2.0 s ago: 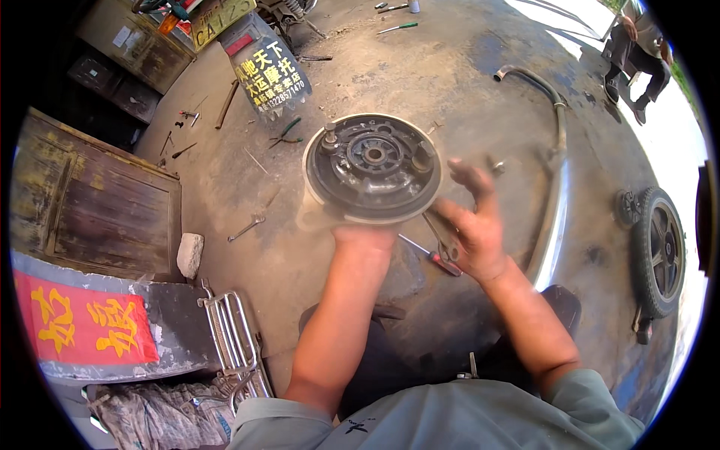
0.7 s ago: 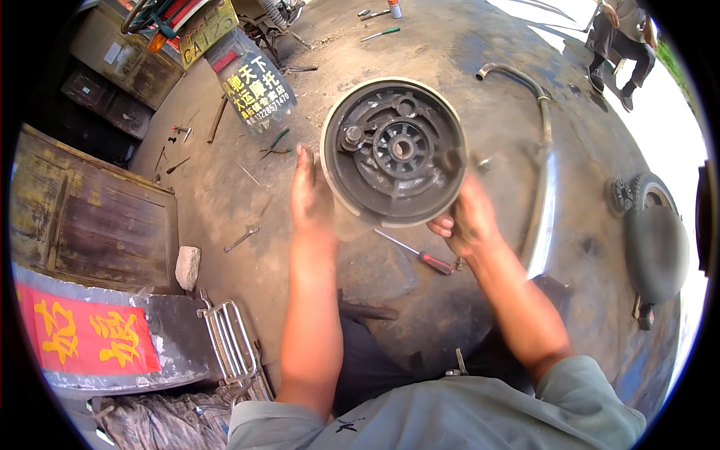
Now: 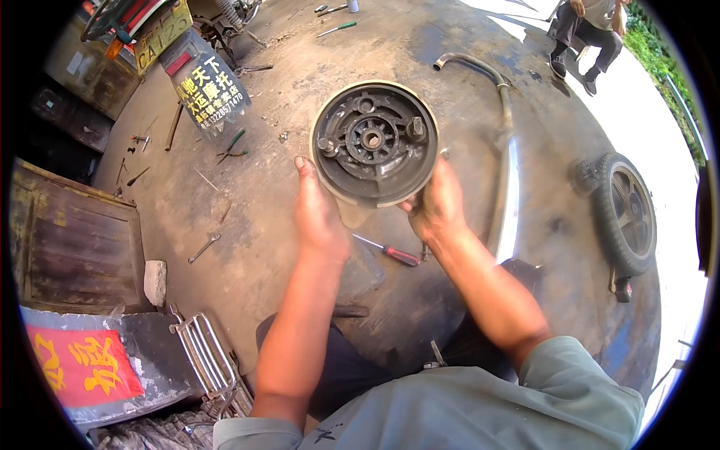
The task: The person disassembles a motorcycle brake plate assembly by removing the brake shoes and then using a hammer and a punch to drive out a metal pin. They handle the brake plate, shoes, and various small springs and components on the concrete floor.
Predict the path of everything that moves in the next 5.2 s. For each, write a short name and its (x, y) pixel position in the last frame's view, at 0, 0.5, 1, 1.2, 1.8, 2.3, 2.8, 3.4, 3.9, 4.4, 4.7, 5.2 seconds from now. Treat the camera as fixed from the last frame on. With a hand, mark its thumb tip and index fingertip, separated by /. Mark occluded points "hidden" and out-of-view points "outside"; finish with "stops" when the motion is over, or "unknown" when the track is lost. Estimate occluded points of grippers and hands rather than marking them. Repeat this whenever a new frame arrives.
round metal brake plate with lever arm: (374, 143) (354, 145) (342, 141) (333, 140) (326, 143) (327, 150) (327, 147) (316, 140) (272, 156) (280, 152) (282, 148) (302, 131)
left hand: (302, 158)/(332, 139) (285, 156)/(308, 144) (267, 150)/(295, 127) (269, 150)/(298, 128) (285, 156)/(311, 143) (306, 172)/(329, 168) (301, 167)/(324, 168) (279, 158)/(305, 155) (259, 171)/(287, 171) (267, 172)/(292, 159) (259, 165)/(289, 161) (256, 157)/(278, 140)
right hand: (445, 145)/(404, 151) (416, 144)/(399, 162) (399, 175)/(375, 173) (426, 159)/(394, 149) (478, 147)/(419, 129) (474, 166)/(398, 173) (434, 164)/(389, 154) (429, 164)/(388, 148) (391, 201)/(364, 187) (403, 210)/(374, 183) (406, 214)/(377, 182) (417, 179)/(394, 147)

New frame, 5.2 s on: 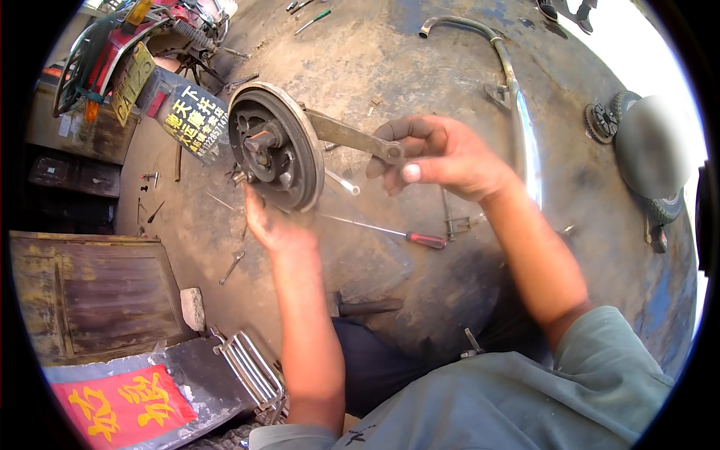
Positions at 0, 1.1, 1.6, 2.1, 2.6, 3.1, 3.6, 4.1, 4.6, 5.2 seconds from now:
round metal brake plate with lever arm: (276, 147) (296, 165) (282, 161) (292, 157) (295, 154) (296, 159) (298, 157) (289, 149) (300, 156) (313, 203)
left hand: (243, 181)/(262, 158) (246, 182)/(264, 173) (228, 186)/(243, 182) (232, 177)/(245, 174) (234, 176)/(253, 163) (241, 177)/(262, 168) (240, 175)/(269, 172) (226, 178)/(248, 165) (237, 175)/(261, 169) (276, 189)/(287, 199)
right hand: (405, 174)/(375, 140) (363, 208)/(375, 213) (347, 182)/(353, 205) (350, 199)/(360, 213) (383, 180)/(384, 194) (385, 172)/(385, 188) (382, 175)/(385, 189) (389, 159)/(387, 173) (390, 162)/(394, 184) (401, 202)/(406, 187)

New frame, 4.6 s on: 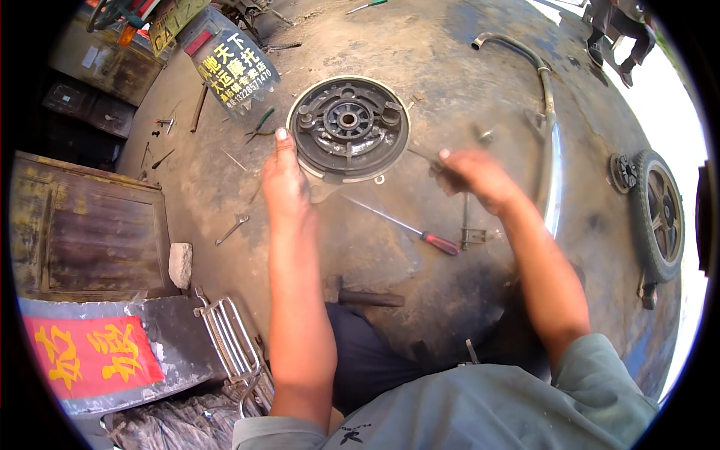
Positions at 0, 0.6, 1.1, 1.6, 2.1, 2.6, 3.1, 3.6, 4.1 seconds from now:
round metal brake plate with lever arm: (349, 127) (339, 180) (390, 144) (391, 147) (465, 88) (592, 183) (601, 222) stops
left hand: (279, 128)/(304, 130) (306, 156)/(313, 170) (322, 121)/(332, 127) (321, 124)/(328, 125) (328, 132)/(331, 135) (358, 165)/(364, 169) (402, 197)/(408, 202) outside/(491, 53) outside
right hand: (437, 157)/(433, 179) (434, 199)/(439, 186) (463, 144)/(463, 157) (460, 142)/(453, 168) (518, 107)/(497, 120) (605, 203)/(593, 206) (579, 245)/(575, 246) (574, 126)/(550, 83) (670, 330)/(664, 329)

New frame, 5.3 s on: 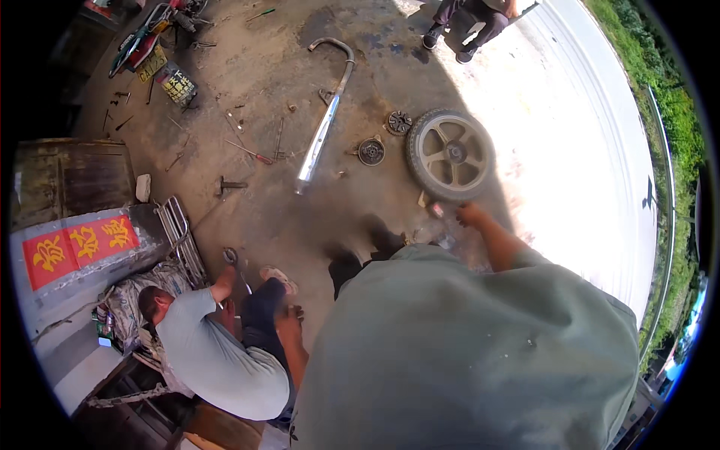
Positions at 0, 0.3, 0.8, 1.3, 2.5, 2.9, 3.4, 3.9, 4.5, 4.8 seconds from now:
left hand: (292, 307)/(297, 308) (327, 332)/(330, 332) (340, 329)/(341, 327) (341, 339)/(344, 337) (185, 258)/(187, 256) (208, 262)/(210, 259) (204, 245)/(207, 245) (222, 260)/(224, 259) (218, 248)/(219, 249) (221, 254)/(223, 255)
right hand: (449, 209)/(450, 211) (437, 186)/(436, 187) (432, 179)/(427, 178) (435, 188)/(434, 190) (310, 160)/(320, 159) (371, 231)/(374, 235) (383, 247)/(383, 248) (391, 267)/(389, 267) (451, 254)/(481, 233) unknown

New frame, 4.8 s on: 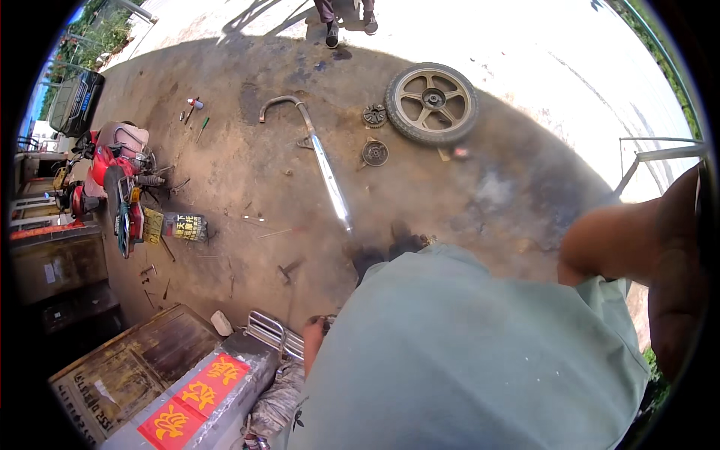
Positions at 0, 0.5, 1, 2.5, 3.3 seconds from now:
left hand: (322, 317)/(325, 317) (329, 313)/(330, 314) (310, 310)/(311, 312) (367, 324)/(370, 324) (369, 334)/(365, 331)

